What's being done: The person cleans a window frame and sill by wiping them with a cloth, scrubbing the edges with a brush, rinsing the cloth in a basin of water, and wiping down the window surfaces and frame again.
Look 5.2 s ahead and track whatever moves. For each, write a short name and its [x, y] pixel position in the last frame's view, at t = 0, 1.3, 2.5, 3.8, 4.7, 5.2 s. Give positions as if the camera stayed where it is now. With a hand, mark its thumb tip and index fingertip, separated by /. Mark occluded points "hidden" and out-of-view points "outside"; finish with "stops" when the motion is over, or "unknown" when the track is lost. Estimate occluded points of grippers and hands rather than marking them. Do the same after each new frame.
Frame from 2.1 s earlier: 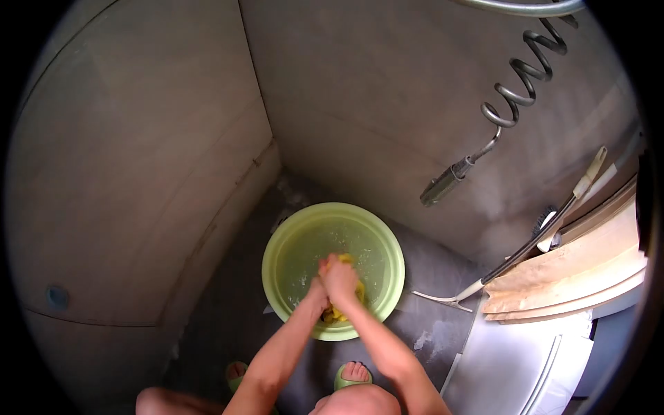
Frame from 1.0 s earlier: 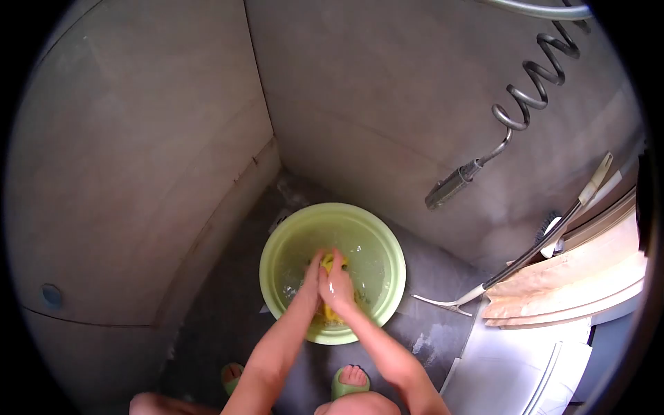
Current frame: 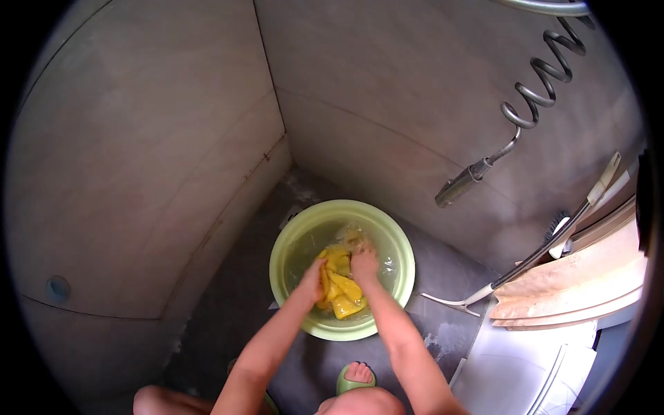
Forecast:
yellow and black cloth: [341, 282] [348, 277] [343, 276] [333, 256] [356, 259] [351, 272]
left hand: [326, 256]/[336, 258] [323, 286]/[303, 267] [320, 259]/[319, 250] [303, 250]/[294, 241] [346, 255]/[336, 237] [345, 294]/[334, 258]
right hand: [349, 261]/[352, 243] [330, 253]/[331, 234] [358, 248]/[368, 242] [315, 279]/[338, 240] [383, 267]/[387, 252] [377, 255]/[359, 250]

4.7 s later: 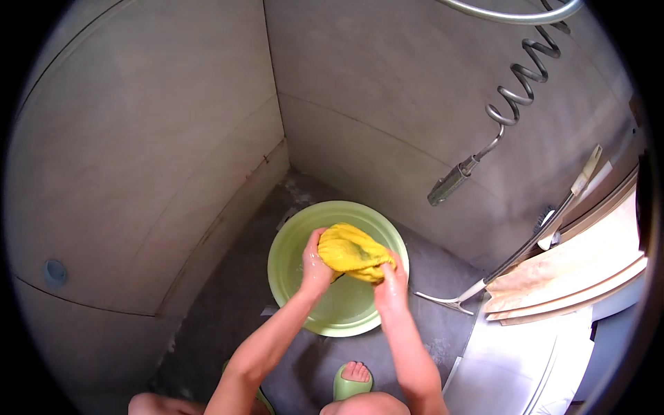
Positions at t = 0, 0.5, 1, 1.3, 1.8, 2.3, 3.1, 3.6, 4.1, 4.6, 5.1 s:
yellow and black cloth: [354, 253] [349, 267] [348, 261] [347, 266] [334, 293] [335, 285] [269, 212] [83, 22] hidden hidden hidden
left hand: [344, 249]/[335, 232] [343, 288]/[333, 252] [321, 256]/[344, 252] [320, 244]/[350, 245] [352, 255]/[351, 265] [344, 287]/[343, 293] [290, 184]/[298, 211] [41, 137]/[51, 126] unknown
right hand: [380, 261]/[383, 248] [373, 252]/[355, 248] [362, 260]/[368, 246] [340, 278]/[348, 258] [332, 301]/[329, 294] [324, 320]/[320, 314] [264, 258]/[242, 246] outside unknown

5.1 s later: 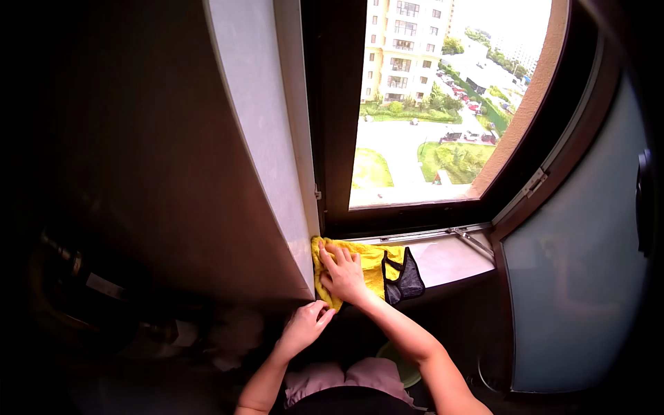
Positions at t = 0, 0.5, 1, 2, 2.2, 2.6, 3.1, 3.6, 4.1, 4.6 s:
yellow and black cloth: [368, 272] [371, 267] [369, 266] [372, 269] [370, 268] [373, 271] [387, 274] [418, 270] [425, 269] [453, 264]
left hand: [331, 310]/[326, 307] [330, 303]/[326, 299] [332, 302]/[327, 298] [340, 305]/[326, 289] [341, 304]/[327, 288] [340, 299]/[327, 286] [355, 301]/[343, 286] [394, 301]/[384, 279] [406, 276]/[408, 265] [453, 280]/[451, 253]
right hand: [323, 275]/[320, 243] [326, 276]/[321, 254] [330, 270]/[320, 254] [328, 267]/[321, 257] [328, 271]/[317, 263] [329, 263]/[330, 257] [352, 262]/[355, 257] [381, 268]/[378, 255] [417, 256]/[419, 241] [460, 254]/[463, 246]

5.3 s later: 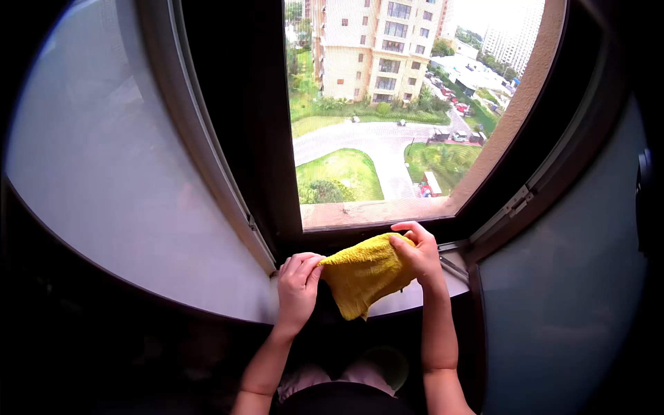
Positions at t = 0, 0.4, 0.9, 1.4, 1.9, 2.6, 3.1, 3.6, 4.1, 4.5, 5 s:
yellow and black cloth: [365, 272] [343, 269] [333, 263] [347, 277] [379, 268] [391, 268] [361, 268] [431, 266] [437, 269] [441, 268] [442, 273]
left hand: [324, 266]/[322, 260] [299, 258]/[295, 244] [300, 297]/[296, 288] [300, 300]/[295, 290] [342, 299]/[337, 290] [375, 296]/[373, 270] [319, 284]/[318, 264] [432, 280]/[436, 261] [426, 271]/[435, 245] [428, 269]/[438, 246] [426, 281]/[438, 260]
right hand: [392, 239]/[393, 231] [364, 238]/[366, 229] [293, 274]/[284, 259] [322, 264]/[325, 250] [345, 257]/[339, 247] [376, 261]/[373, 243] [329, 263]/[326, 249] [440, 241]/[443, 237] [449, 238]/[449, 237] [452, 240]/[453, 242] [453, 244]/[452, 247]

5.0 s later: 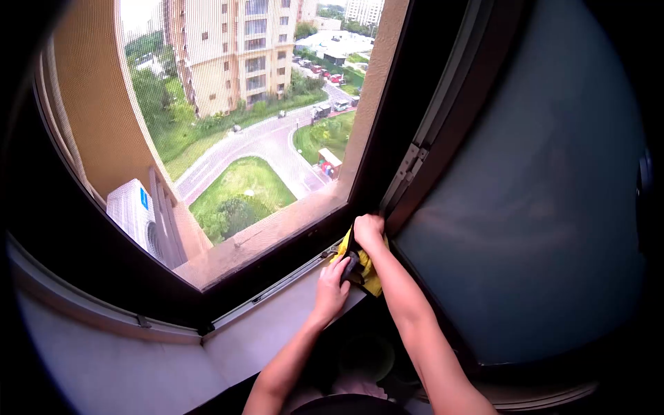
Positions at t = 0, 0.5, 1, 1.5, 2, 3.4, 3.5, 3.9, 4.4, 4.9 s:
yellow and black cloth: [360, 264] [359, 264] [360, 267] [342, 280] [309, 303] [342, 279] [341, 281] [340, 280] [344, 277] [344, 286]
left hand: [345, 282]/[347, 258] [336, 282]/[340, 261] [336, 291]/[340, 271] [285, 314]/[292, 309] [268, 325]/[268, 313] [322, 294]/[328, 275] [323, 293]/[328, 281] [323, 293]/[329, 277] [336, 294]/[336, 271] [334, 303]/[335, 301]
right hand: [360, 227]/[360, 230] [358, 230]/[359, 234] [358, 230]/[360, 228] [311, 272]/[311, 265] [309, 277]/[316, 255] [333, 248]/[335, 234] [336, 258]/[335, 243] [339, 249]/[335, 244] [350, 244]/[344, 241] [355, 261]/[350, 260]

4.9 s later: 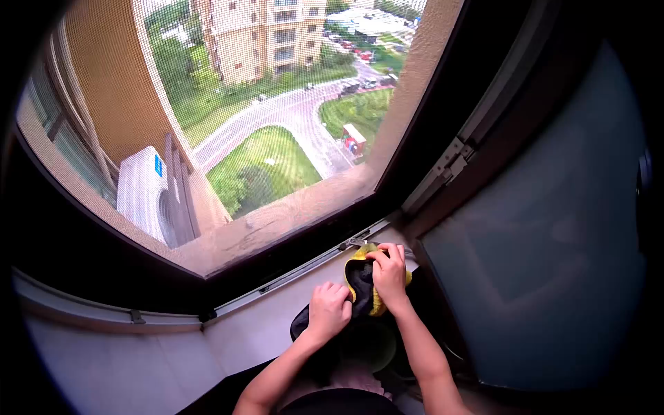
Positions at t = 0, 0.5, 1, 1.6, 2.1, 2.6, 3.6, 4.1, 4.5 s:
yellow and black cloth: [360, 285] [334, 297] [278, 328] [284, 330] [286, 329] [295, 320] [290, 338] [303, 313] [300, 329]
left hand: [347, 303]/[348, 300] [307, 320]/[305, 312] [254, 359]/[246, 347] [254, 349]/[246, 335] [264, 339]/[261, 326] [260, 331]/[255, 320] [254, 340]/[248, 335] [273, 338]/[270, 331] [247, 352]/[243, 344]
right hand: [376, 259]/[370, 257] [315, 283]/[307, 268] [244, 318]/[233, 308] [275, 302]/[267, 292] [278, 302]/[260, 294] [309, 279]/[302, 270] [293, 310]/[294, 304] [315, 268]/[317, 266] [323, 311]/[311, 289]

